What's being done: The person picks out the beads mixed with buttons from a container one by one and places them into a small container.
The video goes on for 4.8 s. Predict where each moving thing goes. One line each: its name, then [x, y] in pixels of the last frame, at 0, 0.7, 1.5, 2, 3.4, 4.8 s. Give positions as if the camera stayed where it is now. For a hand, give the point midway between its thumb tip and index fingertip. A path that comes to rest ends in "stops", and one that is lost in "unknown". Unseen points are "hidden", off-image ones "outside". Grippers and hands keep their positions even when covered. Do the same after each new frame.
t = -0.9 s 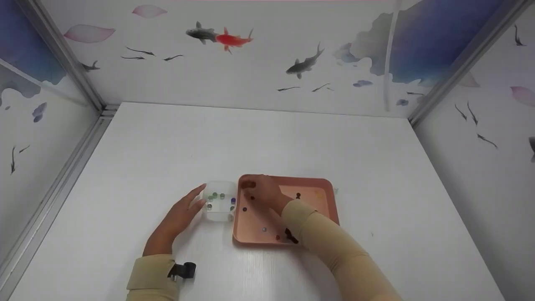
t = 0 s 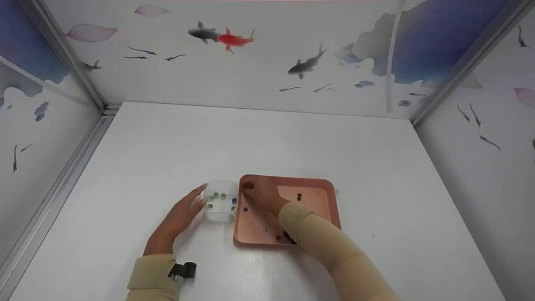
yellowish glass bead: hidden hidden [249, 181] [253, 173] [243, 173] [228, 179]
right hand: [245, 188] [246, 188] [251, 182] [255, 173] [248, 170] [232, 178]

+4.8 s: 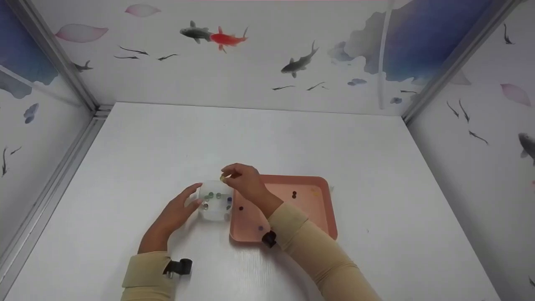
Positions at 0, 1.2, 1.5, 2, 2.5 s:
yellowish glass bead: [223, 178] [217, 186] [218, 188] [217, 193] hidden
right hand: [227, 177] [220, 185] [221, 186] [221, 192] [220, 194]

